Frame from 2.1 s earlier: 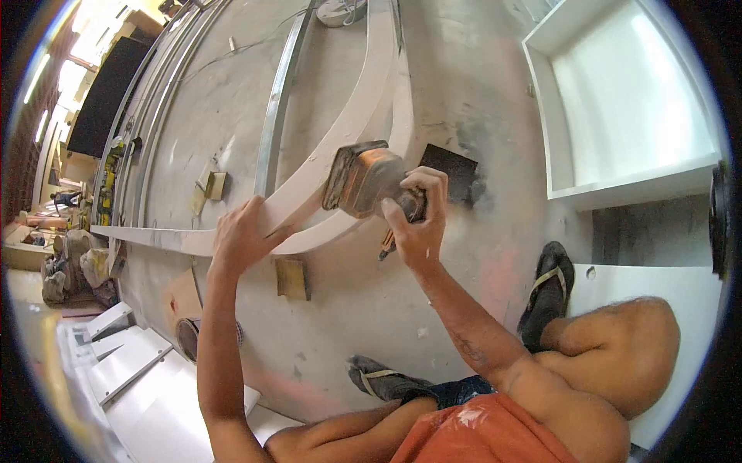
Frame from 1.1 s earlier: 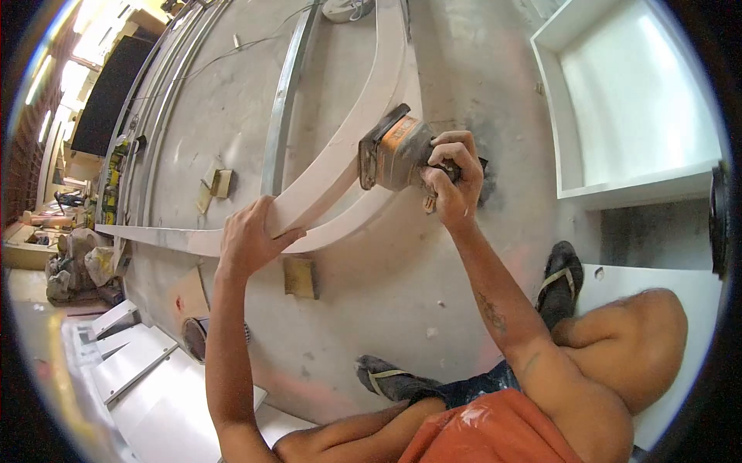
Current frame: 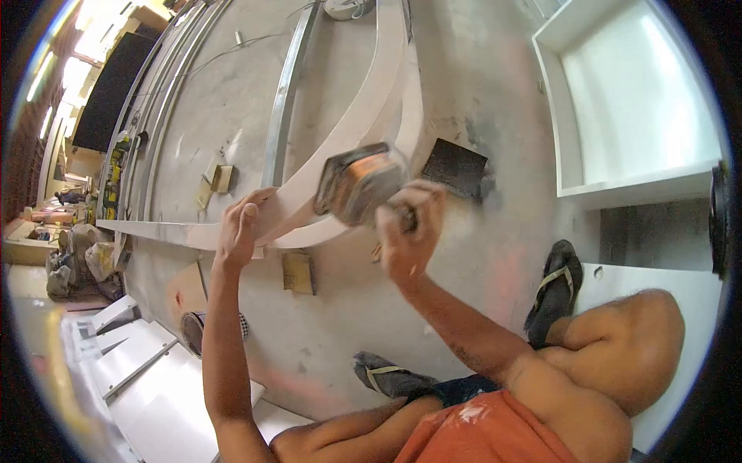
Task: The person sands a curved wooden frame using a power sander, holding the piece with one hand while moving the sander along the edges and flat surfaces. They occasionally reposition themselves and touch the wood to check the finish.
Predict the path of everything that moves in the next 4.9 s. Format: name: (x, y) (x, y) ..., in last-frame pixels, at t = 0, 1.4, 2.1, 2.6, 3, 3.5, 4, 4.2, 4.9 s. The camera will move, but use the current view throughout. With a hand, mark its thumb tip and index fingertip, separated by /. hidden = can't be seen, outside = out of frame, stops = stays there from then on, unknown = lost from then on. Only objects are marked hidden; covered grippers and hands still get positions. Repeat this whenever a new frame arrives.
orange and gray power sander: (364, 186) (371, 185) (384, 160) (359, 193) (404, 128) (330, 228) (355, 213) (358, 209) (383, 177)
left hand: (257, 206)/(272, 191) (264, 203)/(268, 192) (298, 224)/(279, 183) (290, 224)/(276, 182) (299, 222)/(277, 183) (244, 201)/(265, 184) (250, 206)/(264, 194) stops
right hand: (384, 206)/(395, 198) (391, 198)/(410, 191) (412, 163)/(423, 156) (368, 209)/(385, 203) (435, 122)/(443, 120) (338, 257)/(363, 235) (372, 228)/(392, 215) (376, 227)/(394, 212) (411, 185)/(425, 173)

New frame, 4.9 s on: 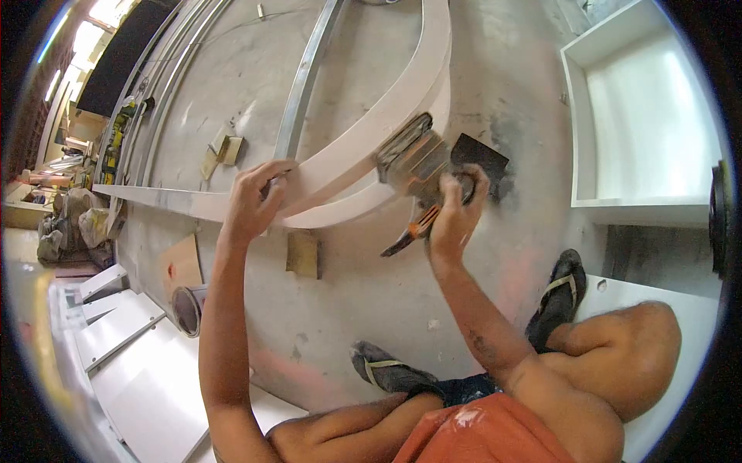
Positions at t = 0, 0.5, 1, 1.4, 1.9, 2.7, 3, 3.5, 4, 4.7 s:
orange and gray power sander: (419, 162) (392, 182) (398, 171) (450, 118) (363, 199) (349, 210) (390, 181) (457, 108) (394, 178) (457, 108)
left hand: (278, 177)/(290, 161) (276, 176)/(289, 164) (301, 186)/(297, 163) (314, 196)/(301, 160) (276, 162)/(289, 166) (249, 161)/(280, 162) (277, 178)/(287, 164) (342, 182)/(316, 144) (307, 180)/(312, 145) (342, 185)/(323, 141)
right hand: (448, 174)/(460, 164) (415, 200)/(431, 192) (427, 185)/(441, 179) (489, 118)/(488, 119) (370, 230)/(401, 216) (352, 246)/(378, 235) (406, 206)/(428, 197) (495, 111)/(498, 105) (408, 210)/(430, 200) (492, 111)/(495, 108)

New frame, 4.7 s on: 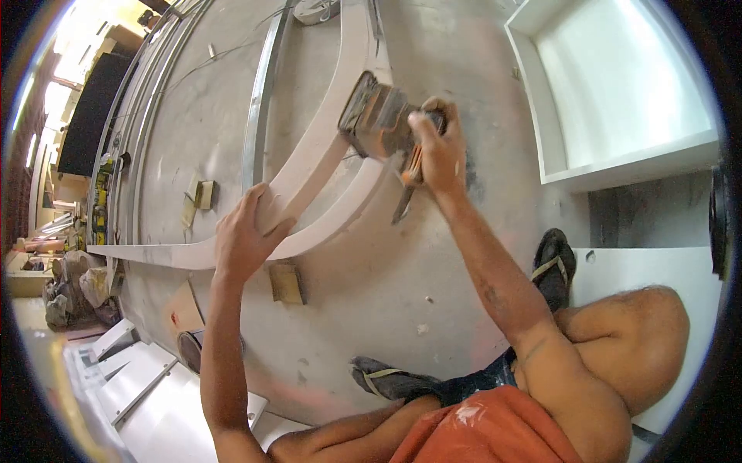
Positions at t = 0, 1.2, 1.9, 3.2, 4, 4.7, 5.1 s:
orange and gray power sander: (383, 119) (363, 146) (340, 192) (371, 135) (387, 104) (305, 231) (345, 184)
left hand: (290, 219)/(264, 182) (267, 210)/(265, 183) (223, 179)/(259, 182) (240, 197)/(259, 189) (301, 211)/(270, 173) (237, 182)/(261, 182) (274, 204)/(269, 185)
right hand: (417, 113)/(423, 108) (395, 155)/(406, 145) (366, 206)/(375, 199) (406, 138)/(409, 135) (424, 91)/(422, 90) (318, 260)/(338, 250) (375, 191)/(384, 190)

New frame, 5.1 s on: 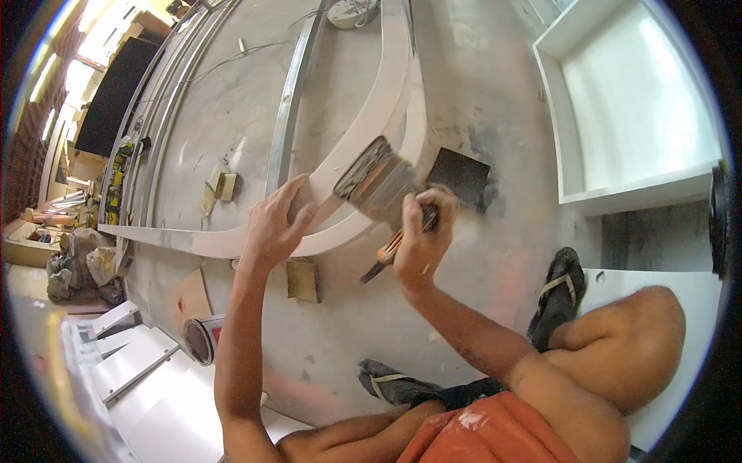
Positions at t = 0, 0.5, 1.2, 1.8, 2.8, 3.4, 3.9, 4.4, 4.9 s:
orange and gray power sander: (381, 188) (426, 109) (338, 228) (419, 126) (422, 126) (407, 151) (405, 156) (368, 204) (380, 198)
left hand: (310, 200)/(303, 182) (327, 205)/(309, 166) (227, 198)/(247, 182) (327, 214)/(329, 181) (328, 207)/(319, 167) (325, 207)/(315, 178) (291, 184)/(297, 174) (284, 190)/(285, 176) (316, 202)/(317, 172)
right hand: (409, 197)/(417, 197) (463, 97)/(462, 100) (344, 258)/(361, 253) (454, 121)/(458, 122) (454, 124)/(455, 121) (438, 156)/(443, 154) (433, 163)/(439, 160) (377, 230)/(387, 223) (399, 215)/(410, 210)

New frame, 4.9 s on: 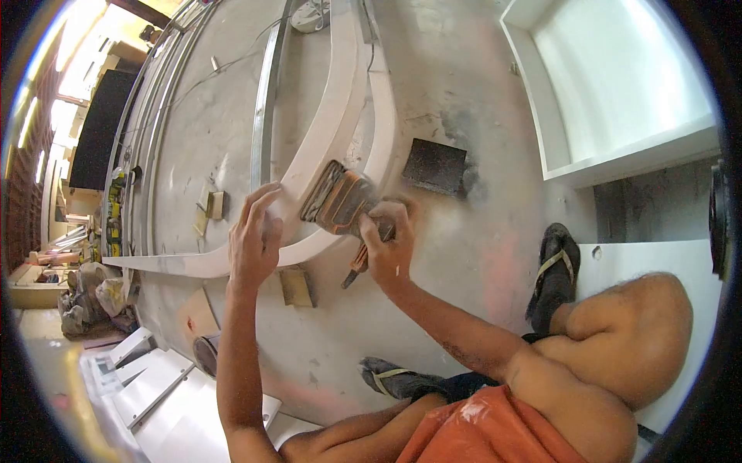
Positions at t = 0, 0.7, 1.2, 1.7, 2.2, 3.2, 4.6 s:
orange and gray power sander: (343, 203) (381, 128) (336, 203) (361, 160) (357, 164) (315, 232) (349, 166)
left hand: (282, 216)/(277, 187) (295, 214)/(280, 186) (261, 209)/(267, 191) (272, 213)/(273, 193) (244, 202)/(260, 188) (231, 198)/(254, 190) (272, 208)/(267, 188)
right hand: (364, 217)/(375, 211) (407, 122)/(410, 120) (352, 223)/(363, 217) (388, 164)/(397, 162) (387, 165)/(396, 163) (335, 247)/(346, 246) (380, 167)/(388, 166)

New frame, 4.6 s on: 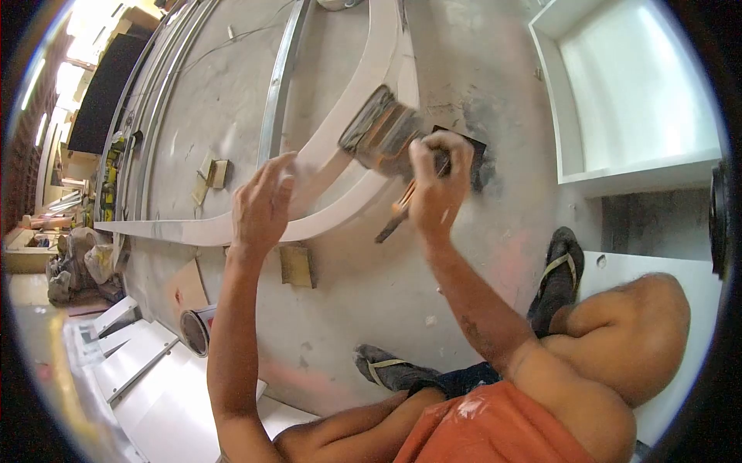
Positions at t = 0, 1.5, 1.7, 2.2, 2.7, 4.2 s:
orange and gray power sander: (385, 137) (427, 58) (441, 45) (465, 67) (427, 73) (228, 278)
left hand: (294, 172)/(289, 151) (345, 154)/(363, 109) (366, 133)/(391, 98) (308, 202)/(323, 179) (304, 239)/(315, 198) (233, 289)/(222, 307)
right hand: (417, 143)/(425, 142) (456, 42)/(456, 43) (470, 33)/(471, 34) (486, 58)/(487, 59) (456, 64)/(457, 66) (249, 283)/(235, 279)

